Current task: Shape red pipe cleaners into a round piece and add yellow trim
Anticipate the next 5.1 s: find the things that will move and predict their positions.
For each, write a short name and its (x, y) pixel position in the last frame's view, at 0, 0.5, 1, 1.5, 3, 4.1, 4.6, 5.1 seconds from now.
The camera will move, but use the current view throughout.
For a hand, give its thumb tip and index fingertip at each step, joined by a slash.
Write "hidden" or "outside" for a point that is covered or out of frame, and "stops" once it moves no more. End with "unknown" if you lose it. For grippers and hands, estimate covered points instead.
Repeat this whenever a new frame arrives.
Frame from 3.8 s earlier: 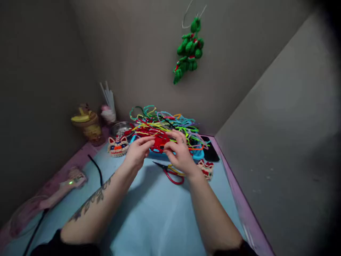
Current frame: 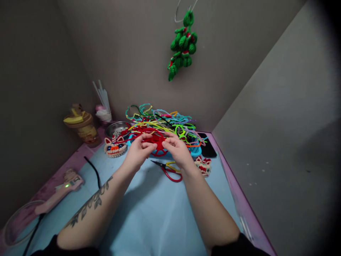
red pipe cleaner wheel: (159, 144) (158, 140) (158, 140) (159, 140) (157, 141) (150, 143) (155, 146) (149, 136)
left hand: (158, 144)/(152, 138) (153, 140)/(147, 135) (159, 145)/(149, 135) (156, 140)/(147, 133) (160, 143)/(145, 132) (153, 146)/(145, 134) (158, 153)/(153, 141) (149, 140)/(142, 131)
right hand: (161, 142)/(164, 147) (167, 138)/(167, 143) (166, 138)/(165, 142) (168, 138)/(168, 144) (162, 142)/(166, 148) (186, 130)/(183, 132) (166, 138)/(167, 134) (175, 136)/(175, 142)

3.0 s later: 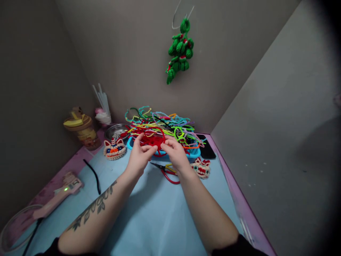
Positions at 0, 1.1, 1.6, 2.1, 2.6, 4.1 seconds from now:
red pipe cleaner wheel: (156, 144) (150, 146) (155, 148) (148, 139) (150, 138) (156, 146)
left hand: (159, 146)/(145, 134) (152, 148)/(144, 136) (158, 155)/(153, 144) (149, 142)/(141, 133) (149, 142)/(141, 132) (158, 154)/(157, 144)
right hand: (162, 144)/(165, 150) (184, 132)/(182, 134) (165, 140)/(166, 136) (174, 138)/(174, 144) (161, 156)/(163, 160) (161, 144)/(160, 147)

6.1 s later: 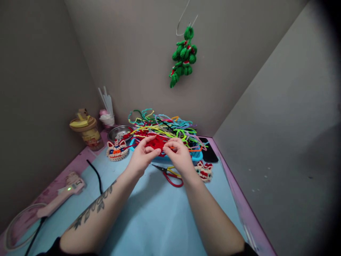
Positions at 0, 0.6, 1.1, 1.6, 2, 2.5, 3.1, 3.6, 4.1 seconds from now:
left hand: (162, 149)/(155, 138) (162, 150)/(152, 140) (157, 144)/(147, 133) (160, 149)/(150, 135) (160, 149)/(148, 130) (159, 148)/(153, 135) (162, 150)/(152, 136) (160, 146)/(151, 139) (163, 148)/(156, 140)
right hand: (164, 147)/(164, 149) (164, 147)/(163, 150) (166, 145)/(166, 151) (163, 147)/(163, 152) (162, 149)/(163, 153) (167, 144)/(167, 145) (164, 145)/(166, 147) (167, 143)/(168, 148) (164, 146)/(169, 153)

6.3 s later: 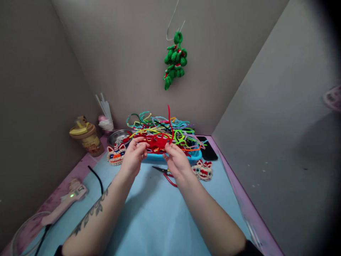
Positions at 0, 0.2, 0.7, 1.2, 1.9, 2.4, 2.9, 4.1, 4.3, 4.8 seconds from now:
red pipe cleaner wheel: (158, 144) (158, 145) (155, 149) (157, 151) (157, 145) (156, 148) (155, 147) (151, 150) stops
left hand: (148, 144)/(144, 139) (152, 146)/(147, 138) (157, 149)/(150, 138) (157, 151)/(151, 141) (152, 144)/(144, 138) (157, 148)/(145, 139) (156, 147)/(143, 137) (150, 154)/(147, 140) (149, 154)/(147, 140) (151, 156)/(151, 141)
right hand: (165, 143)/(165, 148) (164, 144)/(167, 148) (160, 148)/(164, 153) (161, 147)/(166, 152) (163, 144)/(166, 151) (161, 146)/(163, 152) (163, 146)/(164, 149) (167, 153)/(169, 160) (167, 162)/(168, 167) (166, 162)/(168, 167)

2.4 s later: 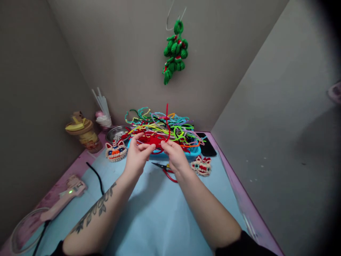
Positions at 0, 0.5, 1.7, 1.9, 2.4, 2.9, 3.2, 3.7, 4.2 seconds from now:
red pipe cleaner wheel: (155, 144) (154, 143) (150, 146) (151, 145) (152, 147) (153, 151) (160, 160) (168, 161) (168, 167)
left hand: (156, 144)/(144, 135) (155, 143)/(142, 133) (149, 150)/(147, 136) (148, 150)/(146, 136) (150, 152)/(150, 137) (150, 154)/(150, 140) (157, 160)/(156, 143) (163, 163)/(163, 154) (169, 171)/(167, 159)
right hand: (161, 142)/(163, 148) (162, 142)/(163, 145) (166, 149)/(168, 156) (166, 158)/(168, 163) (165, 158)/(167, 163) (160, 150)/(162, 153) (159, 150)/(159, 151) (167, 142)/(168, 146) (164, 143)/(167, 146)

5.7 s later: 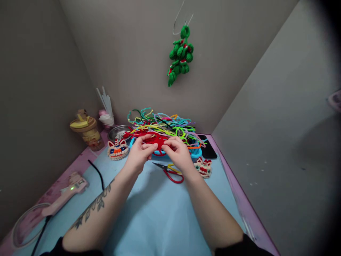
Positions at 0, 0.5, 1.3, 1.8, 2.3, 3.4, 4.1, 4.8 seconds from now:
left hand: (159, 144)/(152, 137) (160, 145)/(152, 140) (158, 145)/(153, 136) (162, 150)/(163, 143) (161, 156)/(162, 144) (158, 145)/(150, 137) (160, 147)/(153, 136) (157, 143)/(147, 135)
right hand: (163, 145)/(163, 147) (163, 145)/(162, 146) (163, 145)/(160, 143) (164, 146)/(163, 146) (164, 150)/(164, 154) (162, 146)/(161, 150) (162, 144)/(163, 150) (169, 139)/(166, 143)

